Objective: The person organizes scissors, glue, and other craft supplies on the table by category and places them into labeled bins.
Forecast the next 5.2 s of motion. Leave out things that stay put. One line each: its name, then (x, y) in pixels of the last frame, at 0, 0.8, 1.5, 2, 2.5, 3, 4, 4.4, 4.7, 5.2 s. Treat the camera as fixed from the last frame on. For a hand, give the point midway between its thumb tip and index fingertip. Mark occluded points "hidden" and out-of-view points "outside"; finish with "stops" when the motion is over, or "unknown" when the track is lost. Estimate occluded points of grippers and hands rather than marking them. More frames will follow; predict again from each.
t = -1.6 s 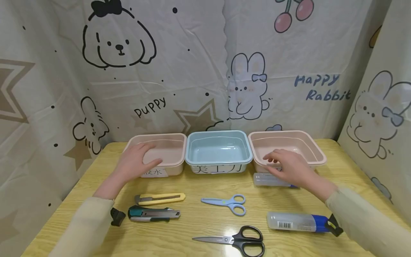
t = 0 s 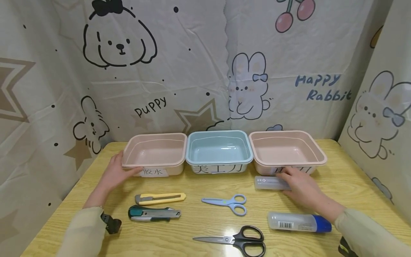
small clear glue bottle with blue cap: (276, 183) (263, 184) (235, 176) (213, 170) (200, 163) (182, 158) (156, 153) (155, 155) (158, 156) (160, 160)
right hand: (277, 182) (263, 181) (237, 174) (217, 169) (203, 161) (186, 156) (161, 152) (159, 153) (161, 154) (162, 157)

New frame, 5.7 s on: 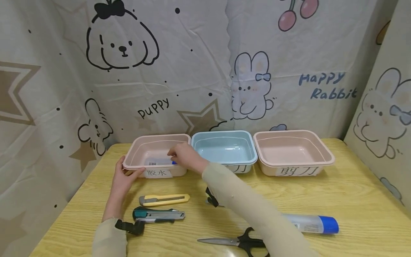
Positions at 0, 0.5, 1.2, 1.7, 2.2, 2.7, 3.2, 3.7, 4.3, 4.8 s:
large clear glue bottle with blue cap: (305, 224) (305, 224) (305, 224) (305, 224) (305, 224) (307, 228) (302, 220) (278, 194) (239, 178) (218, 171)
right hand: (171, 156) (187, 164) (234, 180) (261, 199) (283, 216) (297, 224) (291, 217) (270, 190) (234, 174) (216, 168)

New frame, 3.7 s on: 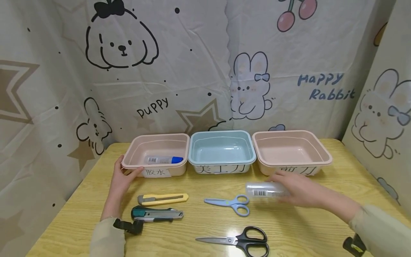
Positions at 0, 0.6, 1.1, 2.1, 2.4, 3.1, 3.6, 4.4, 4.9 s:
large clear glue bottle with blue cap: (275, 191) (237, 175) (216, 169) (181, 160) (170, 160) (161, 157) (161, 154) (164, 160) (164, 160)
right hand: (269, 189) (233, 173) (215, 167) (182, 158) (173, 156) (161, 154) (160, 152) (167, 154) (184, 161)

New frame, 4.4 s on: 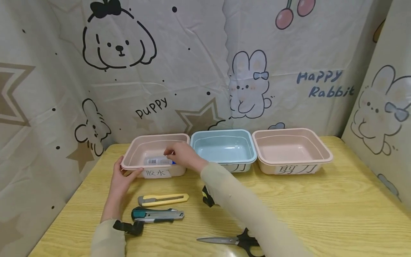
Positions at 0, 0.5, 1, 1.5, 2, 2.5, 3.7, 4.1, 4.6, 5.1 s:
yellow utility knife: (164, 199) (164, 199) (164, 199) (164, 199) (164, 199) (164, 199) (180, 187) (201, 172) (222, 150) (225, 150)
left hand: (133, 161) (133, 161) (132, 160) (133, 161) (141, 170) (156, 191) (173, 186) (191, 171) (211, 152) (216, 150)
right hand: (167, 155) (184, 161) (218, 160) (250, 159) (283, 153) (304, 149) (318, 153) stops

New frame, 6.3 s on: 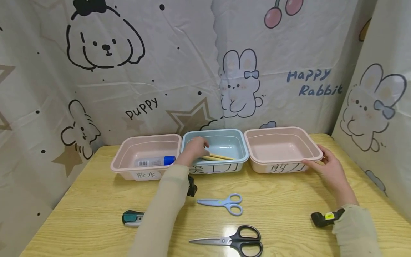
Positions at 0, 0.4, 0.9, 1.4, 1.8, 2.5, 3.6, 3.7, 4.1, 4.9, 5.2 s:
green and silver utility knife: (135, 218) (135, 218) (135, 218) (135, 218) (135, 218) (150, 218) (180, 189) (185, 184) (196, 170) (212, 152) (213, 152)
left hand: (209, 150) (208, 145) (195, 153) (178, 174) (163, 202) (151, 220) (178, 187) (182, 183) (192, 168) (209, 150) (211, 151)

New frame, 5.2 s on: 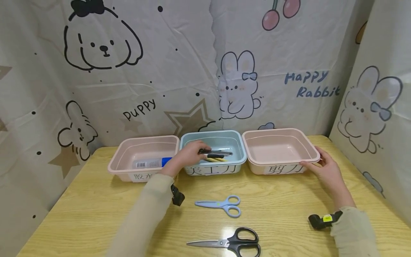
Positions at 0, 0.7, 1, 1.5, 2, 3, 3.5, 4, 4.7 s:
light blue scissors: (220, 206) (220, 206) (220, 206) (220, 206) (220, 206) (220, 205) (224, 199) (235, 192) (260, 162)
left hand: (209, 152) (209, 156) (209, 152) (211, 156) (216, 179) (205, 201) (209, 194) (219, 185) (242, 161)

